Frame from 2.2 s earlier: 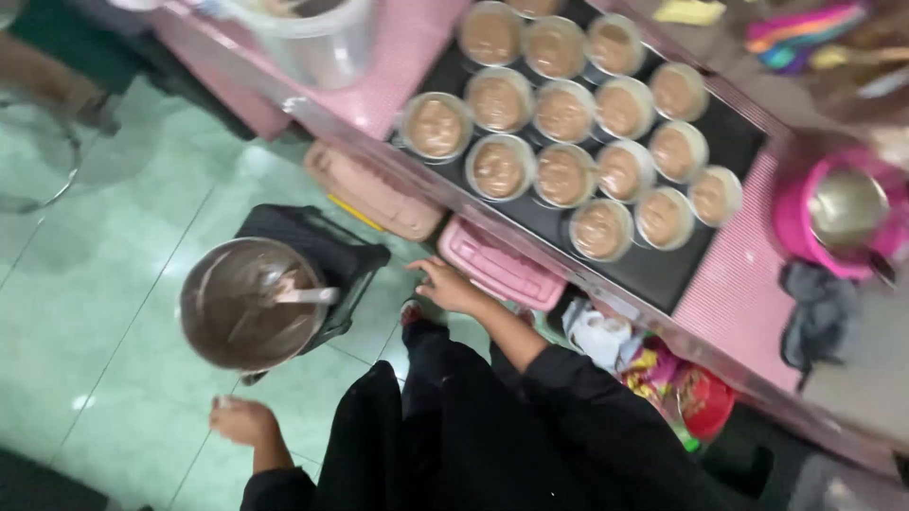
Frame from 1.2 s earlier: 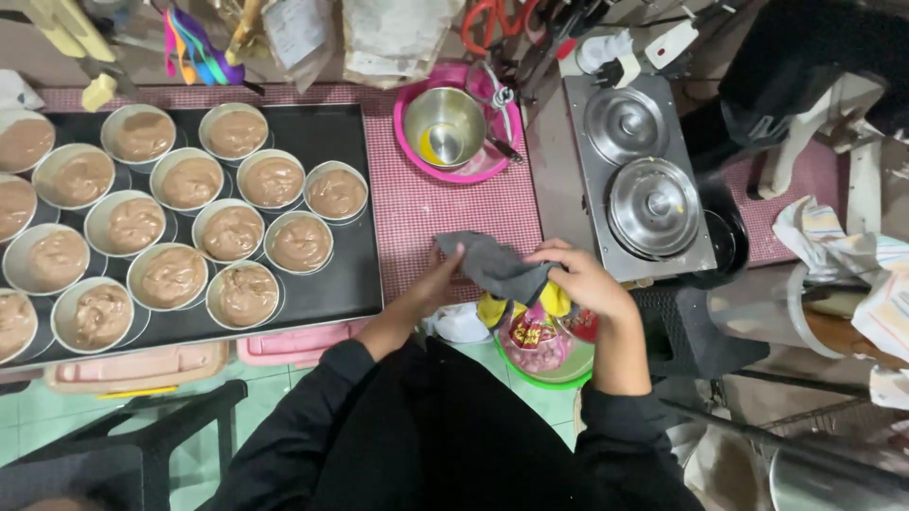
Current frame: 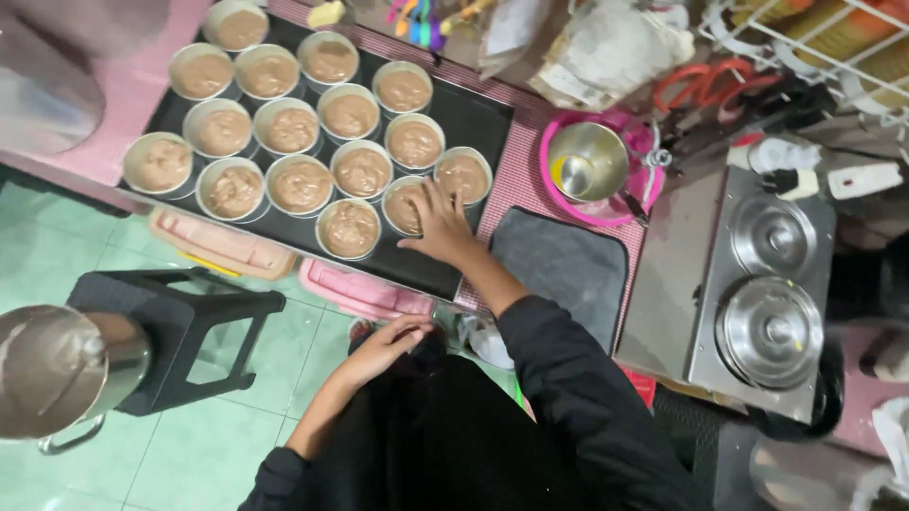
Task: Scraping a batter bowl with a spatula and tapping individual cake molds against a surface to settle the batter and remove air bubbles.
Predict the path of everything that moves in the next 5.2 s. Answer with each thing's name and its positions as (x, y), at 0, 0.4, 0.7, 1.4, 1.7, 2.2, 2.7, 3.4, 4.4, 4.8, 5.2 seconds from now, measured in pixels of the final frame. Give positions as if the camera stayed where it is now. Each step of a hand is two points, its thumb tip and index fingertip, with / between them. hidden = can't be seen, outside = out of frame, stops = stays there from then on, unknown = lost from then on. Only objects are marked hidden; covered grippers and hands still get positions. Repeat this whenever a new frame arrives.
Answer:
grey cloth: (560, 274) (560, 274) (560, 274) (560, 274) (560, 274) (560, 274) (541, 285) (540, 274) stops
round cake mold with batter: (411, 206) (412, 204) (414, 223) (538, 246) (564, 265) (565, 273) (567, 275) (559, 288) (556, 279) stops
left hand: (420, 332)/(430, 318) (344, 470)/(363, 455) (403, 424)/(415, 419) (450, 372)/(468, 352) (463, 369)/(480, 353) (488, 348)/(476, 347) (464, 329)/(460, 329) (438, 321)/(436, 322) (438, 338)/(436, 339) stops
right hand: (397, 248)/(405, 195) (395, 235)/(396, 186) (397, 254)/(399, 203) (514, 266)/(560, 222) (535, 276)/(582, 249) (539, 283)/(583, 262) (541, 283)/(585, 266) (599, 267)/(622, 257) (529, 284)/(569, 262) (522, 294)/(572, 254) (524, 306)/(550, 256)

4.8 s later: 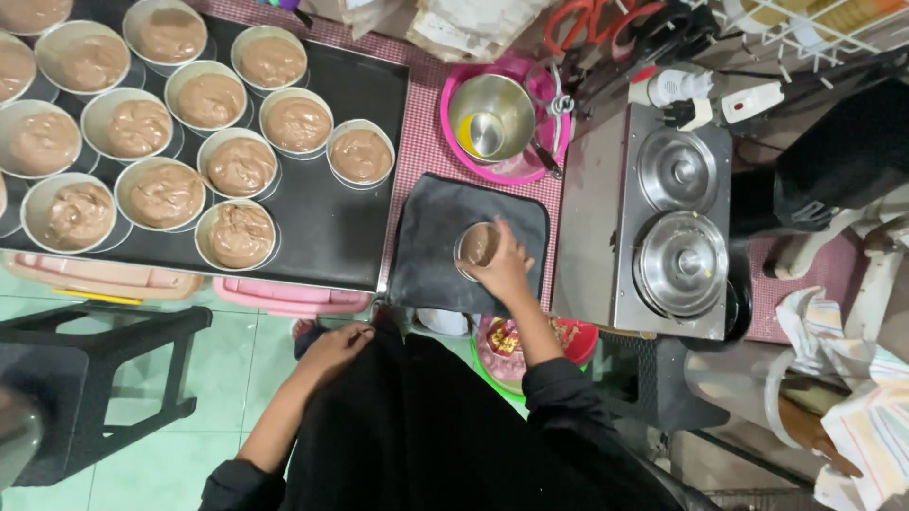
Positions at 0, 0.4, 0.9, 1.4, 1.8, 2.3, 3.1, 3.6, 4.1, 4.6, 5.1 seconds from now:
round cake mold with batter: (481, 247) (480, 250) (484, 243) (486, 248) (481, 242) (488, 248) (319, 216) stops
round cake mold with batter: (361, 153) (361, 153) (361, 153) (361, 153) (361, 153) (361, 153) (359, 154) (363, 142) (463, 244) (474, 239) (473, 235)
left hand: (375, 332)/(373, 330) (373, 331)/(374, 327) (364, 335)/(367, 328) (363, 334)/(364, 327) (364, 338)/(366, 330) (347, 349)/(350, 338) (275, 354)/(274, 349) (271, 355)/(270, 353) (327, 345)/(321, 341) (336, 344)/(334, 338) (341, 343)/(339, 336)
right hand: (453, 267)/(497, 216) (458, 278)/(475, 223) (455, 255)/(490, 226) (482, 241)/(519, 210) (453, 258)/(488, 219) (462, 256)/(501, 228) (355, 169)/(372, 116) (344, 166)/(365, 113) (439, 259)/(471, 224) (450, 257)/(484, 225) (449, 249)/(483, 223)

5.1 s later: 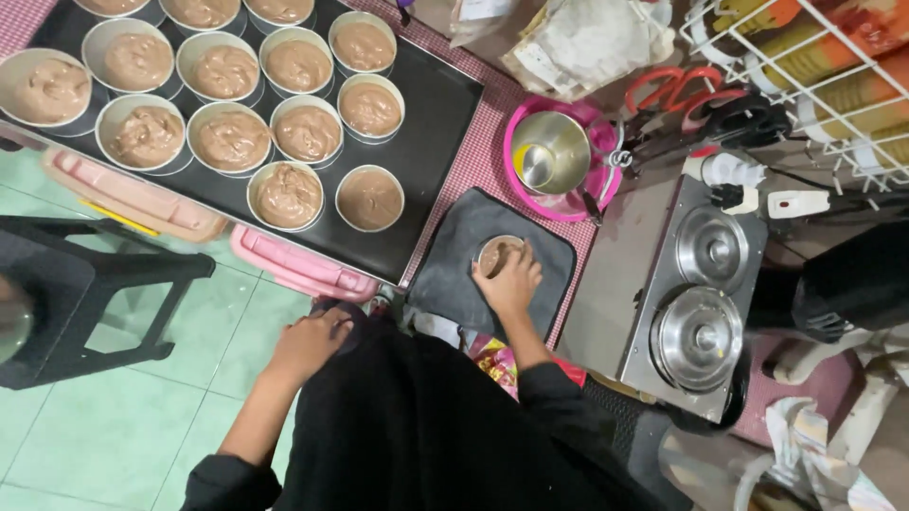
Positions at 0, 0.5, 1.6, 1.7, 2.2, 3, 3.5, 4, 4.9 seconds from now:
left hand: (349, 325)/(347, 319) (348, 322)/(344, 316) (357, 321)/(355, 313) (356, 320)/(354, 312) (346, 331)/(341, 320) (340, 328)/(334, 313) (334, 324)/(328, 306) (333, 322)/(329, 300) (324, 333)/(319, 308)
right hand: (473, 265)/(512, 250) (496, 277)/(543, 234) (474, 262)/(529, 243) (473, 259)/(523, 240) (479, 262)/(530, 233) (464, 279)/(520, 235) (465, 273)/(510, 238) (465, 272)/(509, 230) (471, 269)/(510, 240)

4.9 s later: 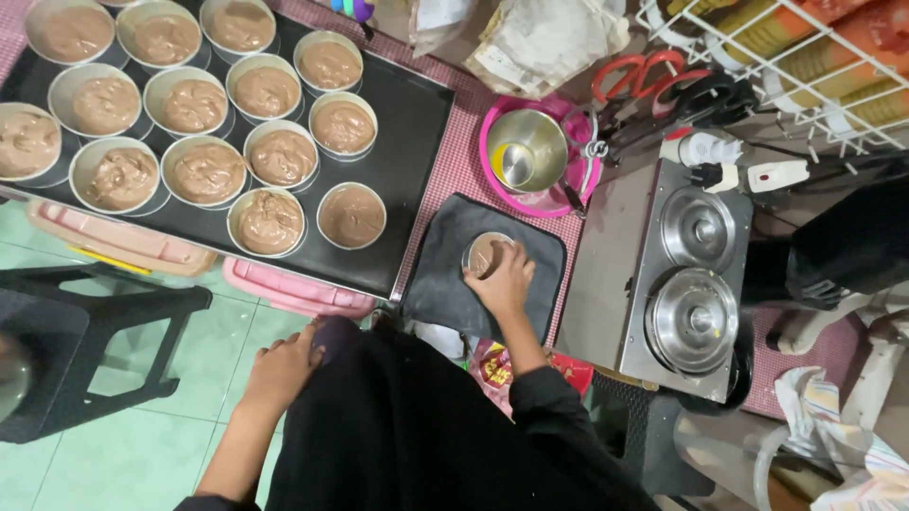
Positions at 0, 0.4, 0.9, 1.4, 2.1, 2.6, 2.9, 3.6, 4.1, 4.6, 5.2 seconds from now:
round cake mold with batter: (490, 255) (489, 263) (487, 261) (491, 257) (442, 203) (395, 156) stops
round cake mold with batter: (267, 223) (267, 223) (267, 223) (267, 223) (267, 223) (267, 223) (267, 223) (264, 233) (480, 270) (480, 265) (488, 259)
left hand: (322, 352)/(314, 327) (323, 350)/(313, 326) (323, 349)/(315, 326) (326, 349)/(318, 320) (305, 341)/(295, 313) (345, 272)/(336, 231) (314, 310)/(293, 289) (233, 388)/(205, 359) (287, 347)/(271, 313) (297, 335)/(283, 299) (291, 346)/(276, 309)
right hand: (462, 274)/(497, 241) (459, 279)/(494, 252) (454, 285)/(500, 234) (467, 274)/(501, 236) (422, 223)/(453, 171) (371, 175)/(395, 113) (288, 236)/(295, 184) (260, 263)/(260, 206) (459, 295)/(487, 240) (449, 274)/(494, 242) (462, 273)/(502, 242)

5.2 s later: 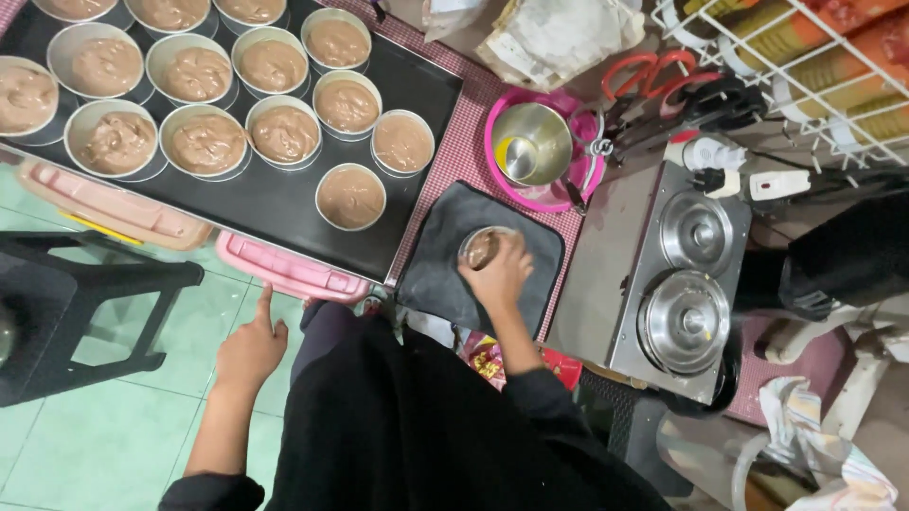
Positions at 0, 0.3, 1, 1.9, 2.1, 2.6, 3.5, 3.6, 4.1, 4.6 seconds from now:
left hand: (283, 326)/(270, 288) (286, 322)/(275, 282) (285, 319)/(271, 280) (299, 313)/(286, 273) (293, 319)/(279, 279) (288, 323)/(276, 284) stops

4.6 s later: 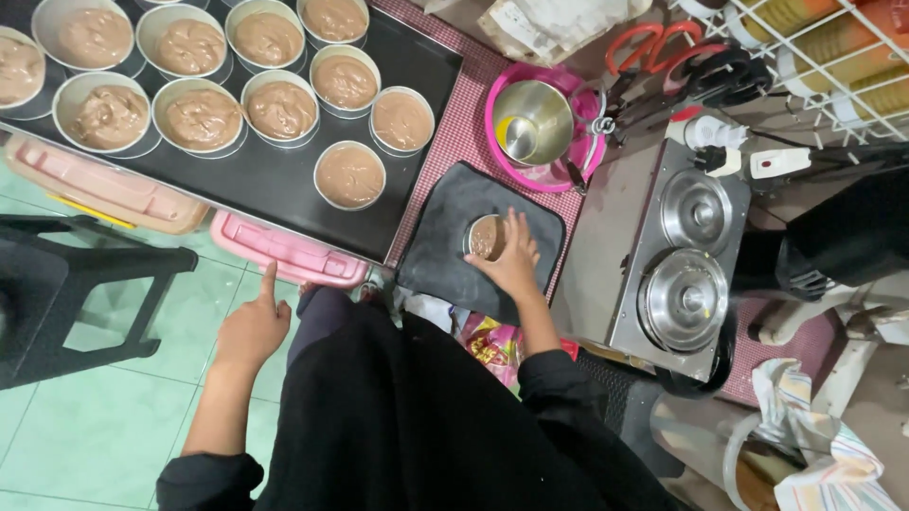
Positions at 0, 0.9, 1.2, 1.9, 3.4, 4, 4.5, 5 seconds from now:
round cake mold with batter: (489, 237) (485, 238) (475, 234) (282, 183) stops
round cake mold with batter: (280, 108) (280, 108) (280, 108) (272, 107) (516, 240) (505, 238) (493, 240) (495, 248)
left hand: (285, 308)/(273, 265) (269, 303)/(256, 262) (246, 306)/(230, 264) (110, 313)/(90, 270) (268, 274)/(280, 250) (331, 280)/(335, 263) (325, 286)/(333, 265) (318, 287)/(326, 261)
right hand: (464, 262)/(512, 208) (464, 248)/(500, 218) (452, 245)/(493, 216) (273, 154)/(291, 88) (483, 245)/(537, 228) (476, 246)/(522, 226) (464, 249)/(504, 224) (523, 234)/(551, 214)

